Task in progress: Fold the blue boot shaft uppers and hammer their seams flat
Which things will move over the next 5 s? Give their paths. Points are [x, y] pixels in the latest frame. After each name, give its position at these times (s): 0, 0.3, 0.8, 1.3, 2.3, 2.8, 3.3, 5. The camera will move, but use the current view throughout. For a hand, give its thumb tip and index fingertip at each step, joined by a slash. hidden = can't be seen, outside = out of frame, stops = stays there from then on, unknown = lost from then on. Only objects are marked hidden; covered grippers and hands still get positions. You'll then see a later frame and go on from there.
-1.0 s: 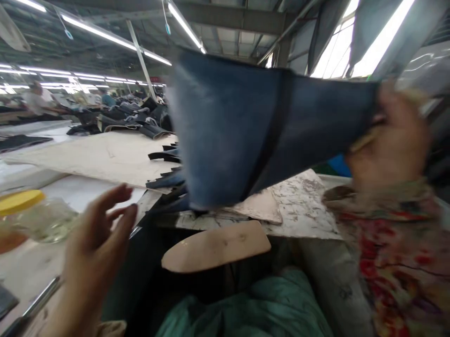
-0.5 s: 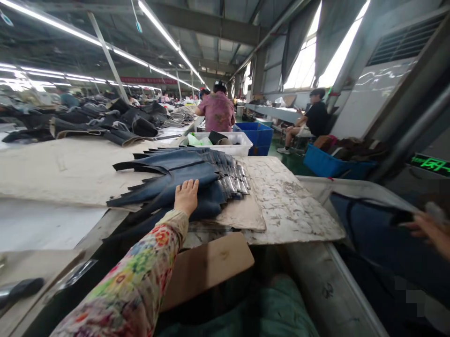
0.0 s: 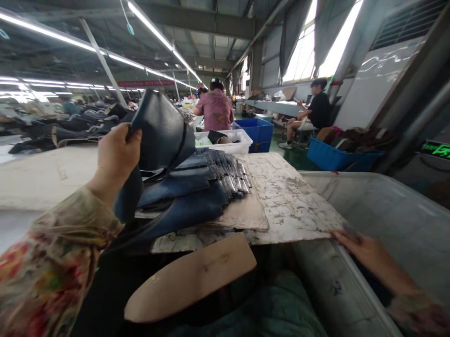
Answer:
blue boot shaft upper: [158, 136] [206, 131] [185, 147] [129, 252] [207, 280] [222, 282] [220, 277] [226, 282]
small gray folding tool: hidden [265, 208] [240, 208] [197, 208] [260, 227] [267, 218] [273, 211] [259, 249]
left hand: [145, 134]/[137, 138] [165, 105]/[160, 97] [64, 211]/[70, 189] outside/[68, 325] [135, 312]/[136, 288] [207, 264]/[203, 241] [226, 260]/[226, 247] [225, 233]/[223, 237]

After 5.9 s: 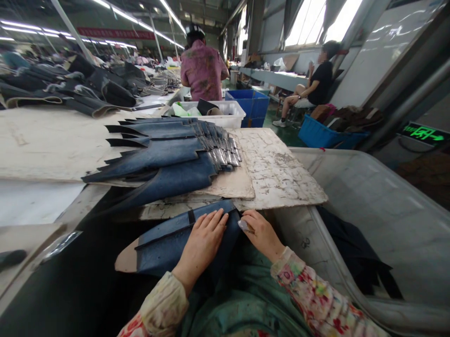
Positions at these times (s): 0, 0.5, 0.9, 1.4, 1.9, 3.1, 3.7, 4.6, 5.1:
small gray folding tool: [245, 226] [245, 228] [244, 208] [233, 209] [201, 223] [199, 228] stops
left hand: [222, 229]/[229, 216] [223, 224]/[229, 215] [237, 220]/[237, 209] [223, 225]/[225, 213] [191, 242]/[195, 227] [183, 236]/[188, 234] [178, 237]/[182, 237] [185, 237]/[191, 220] [184, 238]/[191, 231]
right hand: [242, 226]/[239, 225] [246, 228]/[239, 224] [246, 215]/[244, 201] [236, 217]/[229, 210] [206, 232]/[199, 223] [204, 229]/[196, 230] stops

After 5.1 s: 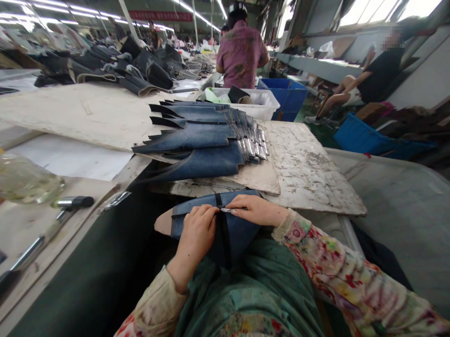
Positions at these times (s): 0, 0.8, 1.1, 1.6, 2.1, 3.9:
hammer with black head and metal shaft: [39, 242] [39, 242] [39, 242] [39, 242] [39, 242] [147, 257]
small gray folding tool: [226, 210] [226, 212] [225, 209] [231, 205] [212, 213] [236, 221]
left hand: [213, 217]/[218, 212] [211, 226]/[222, 215] [215, 225]/[223, 215] [210, 227]/[217, 215] [201, 229]/[207, 216] [118, 308]/[122, 303]
right hand: [232, 213]/[224, 210] [232, 216]/[225, 213] [230, 213]/[223, 210] [237, 211]/[227, 206] [216, 217]/[209, 215] [244, 228]/[233, 219]

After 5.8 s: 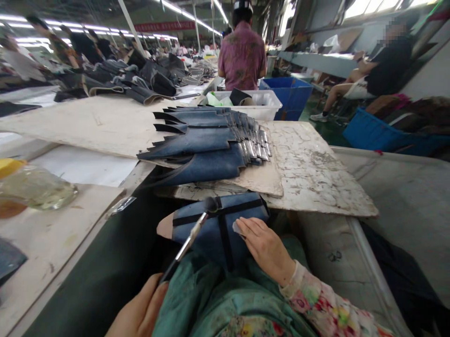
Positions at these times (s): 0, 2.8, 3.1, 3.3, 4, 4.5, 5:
blue boot shaft upper: [221, 227] hidden [427, 290] stops
blue boot shaft upper: [207, 168] [207, 168] [211, 165] [215, 163] [206, 137] [135, 75] outside
small gray folding tool: [238, 227] hidden hidden hidden [221, 149] [215, 147] [223, 146]

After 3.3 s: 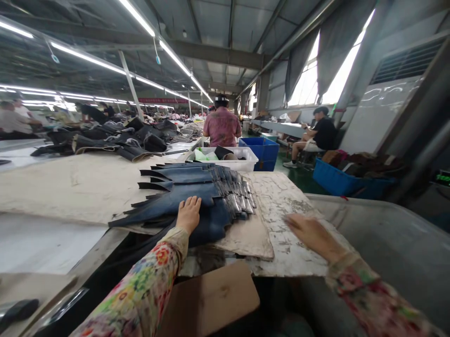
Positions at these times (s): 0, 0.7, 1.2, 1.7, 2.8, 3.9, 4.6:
blue boot shaft upper: [200, 223] [192, 196] [134, 160] [129, 97] [71, 275] [200, 334] outside
small gray folding tool: hidden [207, 205] [201, 205] [209, 204] [203, 196] [253, 254] [256, 287]
left hand: [196, 210]/[202, 200] [176, 169]/[173, 172] [110, 68]/[79, 70] outside outside [121, 305]/[129, 294] [217, 296]/[220, 273]
right hand: [289, 224]/[285, 225] [207, 209]/[207, 203] [201, 210]/[202, 204] [204, 208]/[206, 205] [180, 215]/[189, 206] [253, 269]/[256, 273] [258, 291]/[251, 289]

